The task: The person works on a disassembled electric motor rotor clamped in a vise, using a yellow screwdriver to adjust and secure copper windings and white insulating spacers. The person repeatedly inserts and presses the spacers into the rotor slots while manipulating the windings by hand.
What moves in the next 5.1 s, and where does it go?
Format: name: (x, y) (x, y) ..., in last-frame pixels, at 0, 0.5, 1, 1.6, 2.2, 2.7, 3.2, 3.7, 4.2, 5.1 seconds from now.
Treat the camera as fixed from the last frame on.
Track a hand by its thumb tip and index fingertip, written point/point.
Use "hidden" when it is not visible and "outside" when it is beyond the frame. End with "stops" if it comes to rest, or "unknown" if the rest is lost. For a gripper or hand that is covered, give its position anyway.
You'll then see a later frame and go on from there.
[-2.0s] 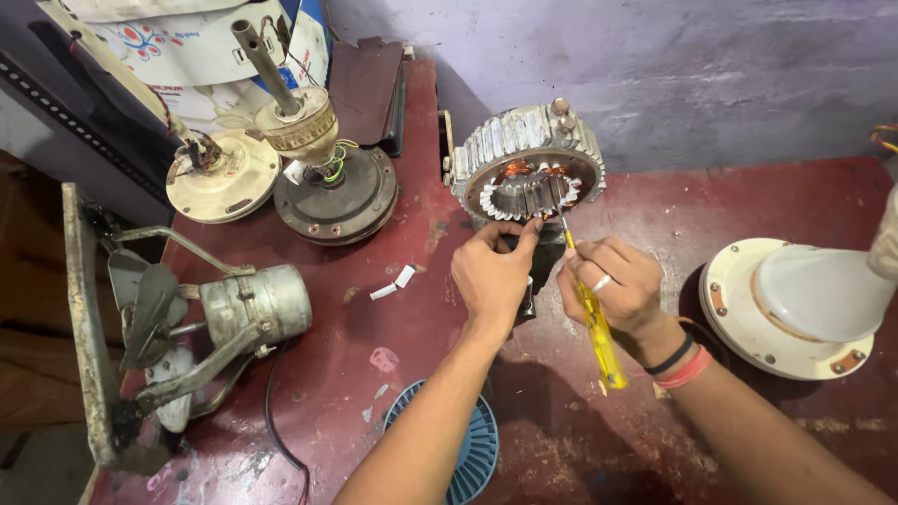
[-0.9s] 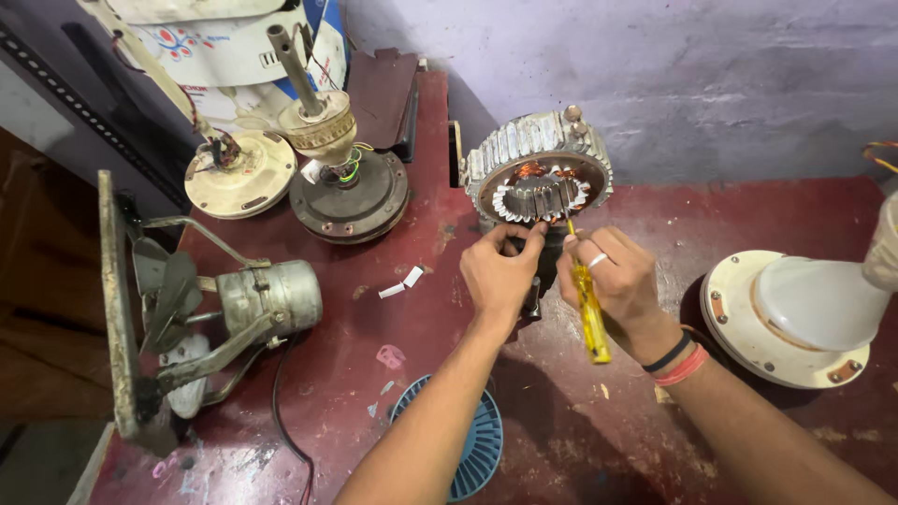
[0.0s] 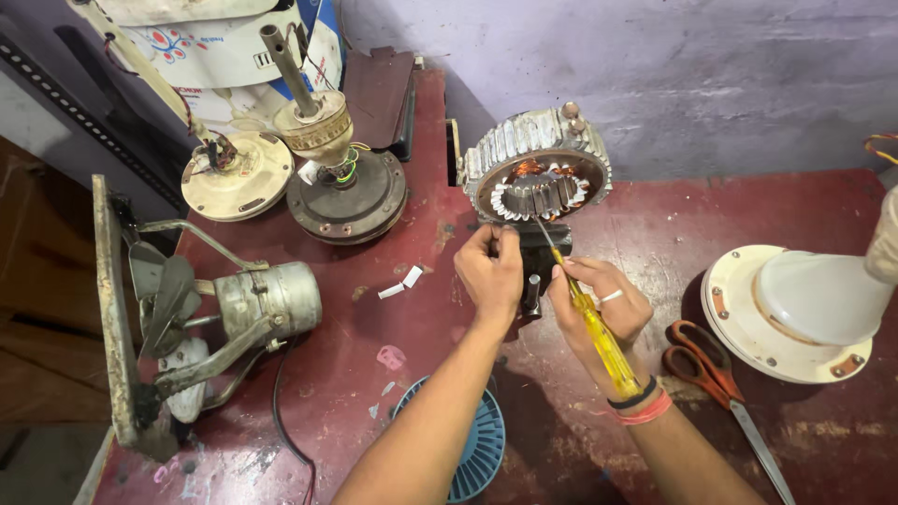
yellow screwdriver: (584, 306) (569, 311) (557, 303) (548, 279) (552, 306) (583, 322) (576, 311) (572, 310) (562, 308) (548, 280)
right hand: (557, 269)/(569, 264) (547, 273)/(555, 270) (539, 261)/(549, 255) (532, 243)/(541, 238) (535, 263)/(545, 259) (557, 277)/(568, 274) (554, 269)/(563, 267) (551, 269)/(559, 266) (542, 266)/(550, 263) (533, 241)/(540, 238)

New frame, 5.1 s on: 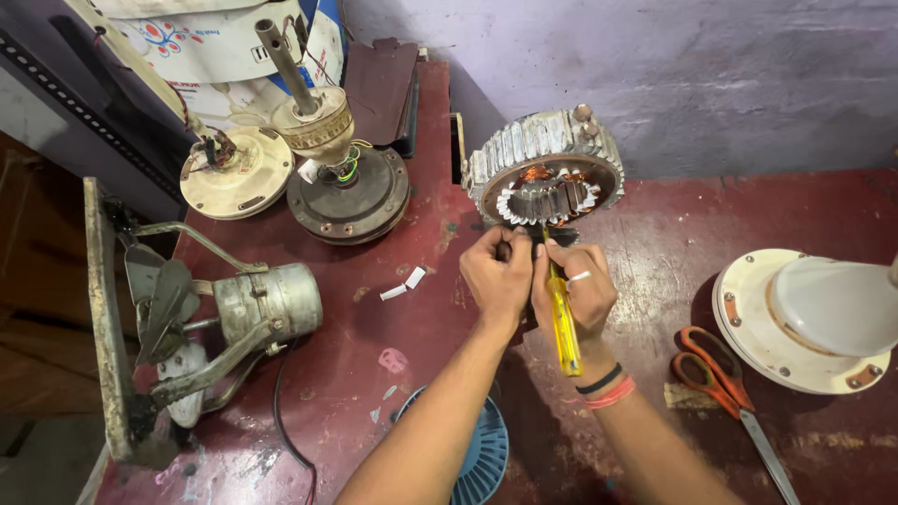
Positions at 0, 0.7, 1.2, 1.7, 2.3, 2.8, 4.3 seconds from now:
yellow screwdriver: (557, 292) (713, 342) (615, 353) (607, 351) stops
left hand: (521, 231)/(518, 250) (564, 247)/(558, 227) (571, 253)/(563, 229) (568, 250)/(560, 228) (565, 247)/(560, 225) (565, 248)/(557, 226) (552, 246)/(556, 229)
right hand: (541, 248)/(549, 246) (673, 310)/(668, 327) (611, 351)/(635, 362) (663, 118)/(590, 128) (636, 156)/(570, 152) (565, 225)/(560, 174) (568, 229)/(567, 182)

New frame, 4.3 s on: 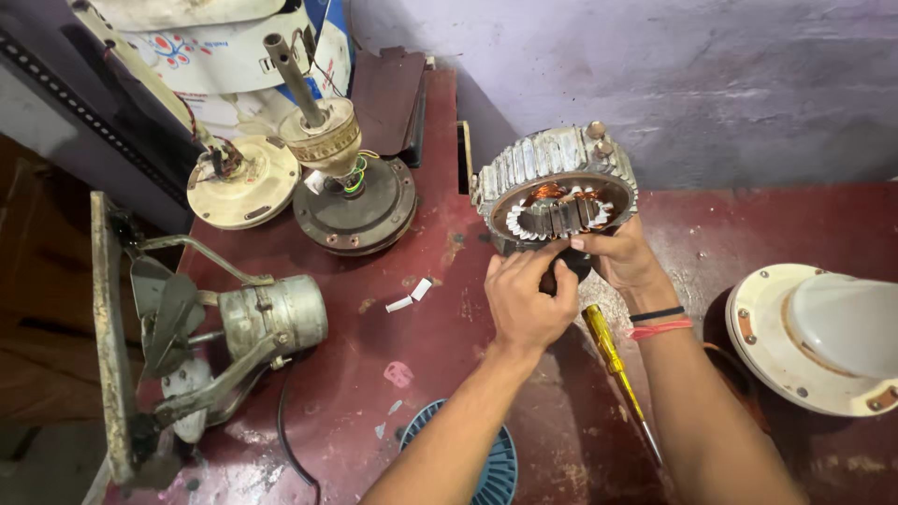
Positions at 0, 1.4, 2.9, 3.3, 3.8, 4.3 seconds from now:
left hand: (561, 262)/(565, 244) (562, 279)/(564, 260) (566, 288)/(573, 260) (568, 283)/(572, 258) (575, 277)/(578, 253) (574, 283)/(575, 262)
right hand: (576, 242)/(575, 194) (584, 249)/(597, 250) (609, 239)/(597, 156) (576, 247)/(572, 176) (569, 239)/(563, 195) (582, 246)/(573, 186)

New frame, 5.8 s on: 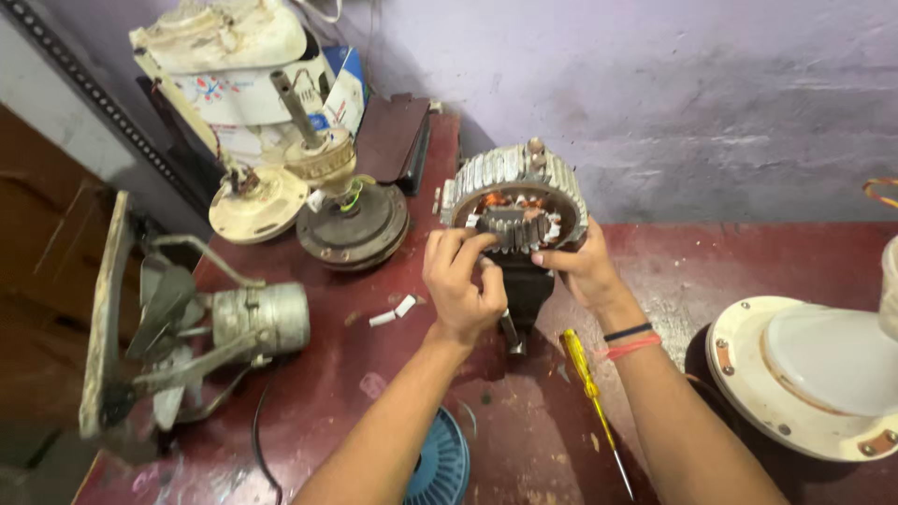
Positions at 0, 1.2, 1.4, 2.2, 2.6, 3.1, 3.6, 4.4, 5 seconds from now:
blue spool of copper wire: (427, 462) (427, 462) (427, 462) (427, 462) (427, 462) (427, 462) (427, 462) (425, 456) (484, 425)
left hand: (485, 261)/(492, 239) (498, 267)/(508, 249) (503, 268)/(511, 250) (529, 288)/(544, 271) (542, 298)/(542, 275) (523, 268)/(516, 258) (477, 252)/(483, 248) outside/(427, 391) outside/(451, 329)
right hand: (535, 257)/(539, 207) (533, 258)/(553, 196) (549, 275)/(575, 233) (538, 369)/(540, 354) (545, 325)/(535, 313) (538, 265)/(540, 254) (570, 382)/(573, 366) (465, 498)/(447, 424) (512, 366)/(482, 346)

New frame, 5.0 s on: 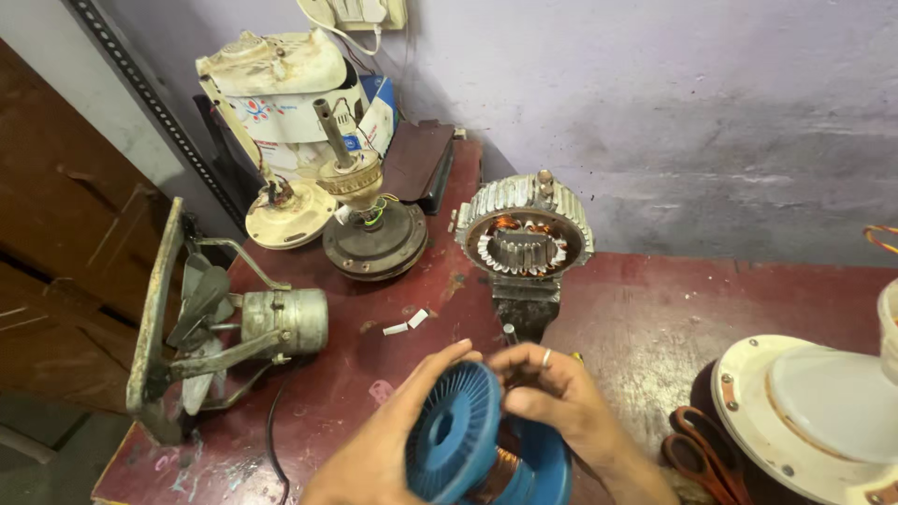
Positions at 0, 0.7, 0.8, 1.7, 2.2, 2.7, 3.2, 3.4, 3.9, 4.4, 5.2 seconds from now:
blue spool of copper wire: (484, 442) (469, 410) (440, 388) (287, 418) (303, 429) (345, 442) (332, 442) stops
left hand: outside/(459, 347) (473, 466)/(418, 337) (443, 432)/(384, 328) (278, 442)/(244, 353) (312, 472)/(302, 373) (380, 475)/(341, 381) (577, 303)/(536, 322) (557, 296)/(531, 305) (537, 307)/(532, 278) (561, 322)/(550, 303) (538, 305)/(531, 283)
right hand: (512, 385)/(487, 365) (532, 349)/(507, 358) (565, 341)/(536, 351) (673, 348)/(649, 352) (699, 367)/(674, 371) (648, 425)/(632, 427) (588, 424)/(576, 412) (662, 361)/(629, 345) (627, 235)/(571, 219) (576, 265)/(566, 223) (542, 281)/(556, 230)

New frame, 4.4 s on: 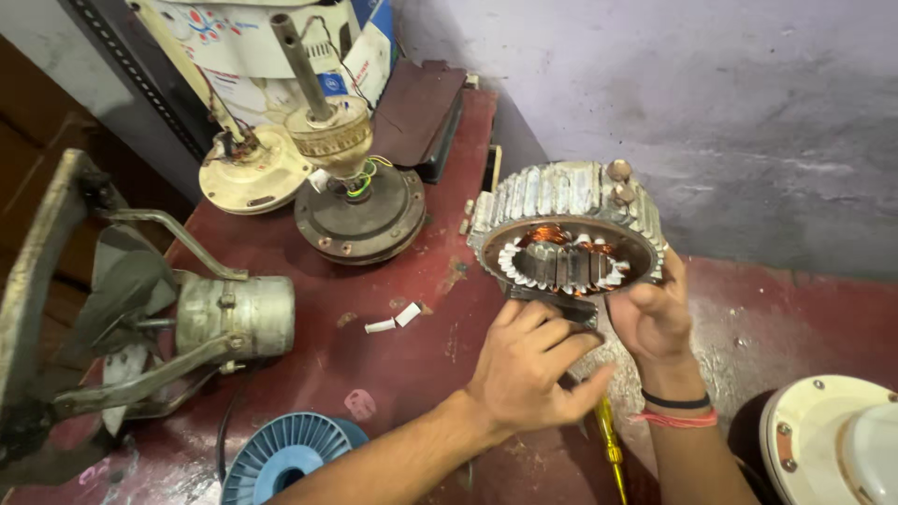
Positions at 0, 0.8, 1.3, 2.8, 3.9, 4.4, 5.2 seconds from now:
left hand: (609, 370)/(596, 343) (579, 344)/(571, 311) (579, 345)/(568, 303) (564, 366)/(592, 309) (591, 353)/(583, 333) (562, 329)/(556, 320) (563, 310)/(549, 307)
right hand: (639, 293)/(621, 221) (580, 299)/(606, 229) (585, 302)/(613, 223) (587, 397)/(623, 363) (606, 320)/(610, 295) (597, 312)/(614, 295) (699, 190)/(579, 199)

